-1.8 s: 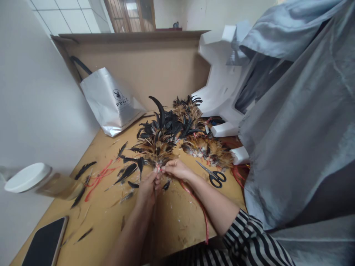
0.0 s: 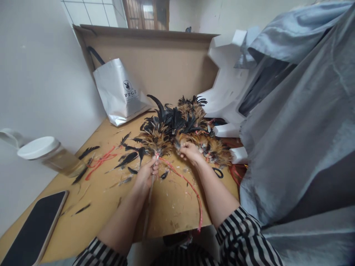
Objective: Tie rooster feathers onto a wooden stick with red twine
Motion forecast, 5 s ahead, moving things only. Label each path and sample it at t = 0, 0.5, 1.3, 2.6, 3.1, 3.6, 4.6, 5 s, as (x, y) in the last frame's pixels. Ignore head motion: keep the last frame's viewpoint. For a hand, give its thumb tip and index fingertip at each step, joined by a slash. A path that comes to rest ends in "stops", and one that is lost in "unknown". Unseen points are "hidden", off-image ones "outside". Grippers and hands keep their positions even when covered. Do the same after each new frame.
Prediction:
long red twine: (193, 188) (195, 192) (200, 216) hidden (200, 214) (190, 197) (185, 199) (186, 201)
small bunch of brown feathers: (179, 142) (171, 145) (164, 151) hidden hidden hidden hidden hidden
left hand: (158, 157)/(158, 156) (158, 156)/(158, 157) (162, 158)/(160, 162) (163, 159)/(163, 162) (162, 160)/(162, 165) (163, 159)/(162, 165) (163, 159)/(160, 167) (162, 160)/(163, 162)
right hand: (178, 150)/(181, 150) (167, 153)/(168, 153) (160, 159)/(164, 164) unknown

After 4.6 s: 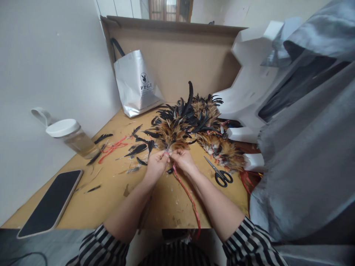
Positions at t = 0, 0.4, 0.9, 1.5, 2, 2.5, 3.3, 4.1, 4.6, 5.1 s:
long red twine: (190, 197) (190, 199) (189, 197) (188, 196) (189, 196) (191, 192) (196, 188) (192, 190) (192, 190) (189, 187)
small bunch of brown feathers: hidden hidden hidden hidden hidden hidden hidden (215, 143) (218, 143) (215, 128)
left hand: (172, 154)/(169, 161) (171, 155)/(171, 157) (169, 151)/(170, 157) (172, 156)/(165, 146) (172, 152)/(173, 156) (171, 152)/(170, 159) (168, 150)/(166, 154) stops
right hand: (169, 153)/(173, 159) (168, 153)/(169, 159) (170, 151)/(175, 158) (169, 151)/(177, 158) (170, 152)/(175, 157) (170, 152)/(175, 159) (189, 152)/(190, 156) (214, 147)/(218, 147) (217, 150)/(219, 148) (208, 141)/(209, 138)

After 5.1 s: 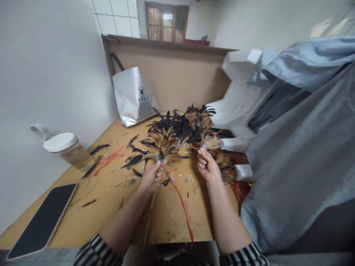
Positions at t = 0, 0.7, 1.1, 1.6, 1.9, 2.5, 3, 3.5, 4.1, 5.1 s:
wooden stick with rooster feathers: (163, 148) (167, 151) (168, 151) (169, 151) stops
long red twine: (184, 199) (186, 205) (188, 208) (185, 205) (186, 205) (185, 206) (186, 206) (184, 207) (184, 208) (181, 211)
small bunch of brown feathers: (207, 142) (168, 155) (169, 156) (170, 156) (170, 156) hidden hidden hidden hidden hidden
left hand: (162, 162)/(161, 166) (166, 164)/(164, 172) (167, 165)/(167, 170) (167, 165)/(169, 169) (167, 165)/(167, 172) stops
right hand: (201, 154)/(202, 151) (166, 170)/(167, 173) (167, 169)/(169, 171) (166, 170)/(170, 171) (166, 170)/(168, 174) (167, 170)/(166, 176) (167, 169)/(168, 173) (166, 168)/(168, 174) (166, 168)/(169, 175) (167, 166)/(167, 172)

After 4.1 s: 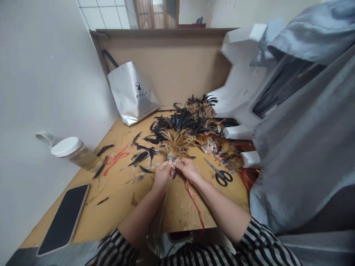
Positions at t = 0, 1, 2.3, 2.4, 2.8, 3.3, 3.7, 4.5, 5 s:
left hand: (173, 160)/(174, 168) (172, 160)/(173, 168) (175, 164)/(176, 161) (174, 162)/(176, 160) (174, 160)/(176, 160) (174, 160)/(175, 160) (174, 162)/(176, 158) (174, 165)/(164, 150) (178, 166)/(174, 161)

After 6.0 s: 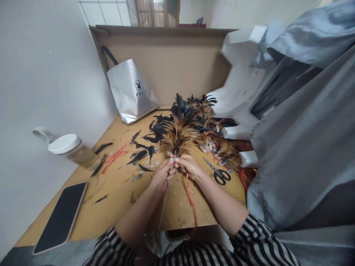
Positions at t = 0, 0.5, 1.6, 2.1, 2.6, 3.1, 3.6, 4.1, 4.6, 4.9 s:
wooden stick with rooster feathers: (176, 140) (175, 143) (175, 148) (175, 149) (173, 150) (170, 151) (169, 154) (171, 146) (171, 145) (170, 143)
long red twine: (191, 199) (191, 199) (194, 200) (194, 202) (193, 206) (194, 209) (196, 207) (196, 207) (195, 203) (193, 198)
left hand: (174, 159)/(175, 162) (175, 160)/(170, 162) (180, 166)/(179, 167) (181, 168)/(175, 168) (177, 170)/(171, 166) (172, 167)/(174, 169) (173, 170)/(172, 177) (174, 164)/(173, 170) (175, 160)/(173, 168) (175, 158)/(173, 165)
right hand: (175, 159)/(178, 165) (175, 159)/(177, 166) (172, 162)/(178, 170) (171, 165)/(178, 171) (169, 167)/(174, 172) (170, 167)/(174, 172) (173, 172)/(173, 177) (175, 168)/(173, 171) (173, 163)/(174, 167) (178, 158)/(178, 164)

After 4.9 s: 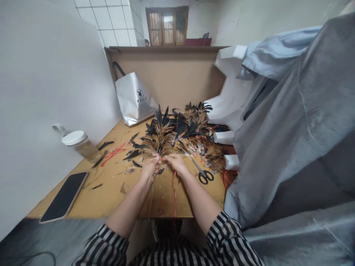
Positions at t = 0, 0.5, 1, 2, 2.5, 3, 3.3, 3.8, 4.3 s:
long red twine: (175, 192) (172, 181) (170, 181) (170, 184) (171, 185) (167, 187) stops
small bunch of brown feathers: hidden hidden (194, 145) (188, 140) (163, 146) (160, 145) (160, 145) hidden hidden
left hand: (162, 156)/(160, 162) (160, 150)/(158, 155) (160, 152)/(160, 155) (159, 152)/(159, 154) (159, 153)/(158, 156) (159, 153)/(160, 156) (159, 152)/(160, 156) (159, 151)/(158, 158) (157, 152)/(157, 155)
right hand: (164, 156)/(165, 161) (179, 155)/(178, 158) (193, 152)/(192, 151) (188, 144)/(192, 147) (160, 151)/(164, 152) (158, 152)/(162, 153) (158, 152)/(162, 153) (158, 151)/(162, 155) (155, 154)/(159, 157)

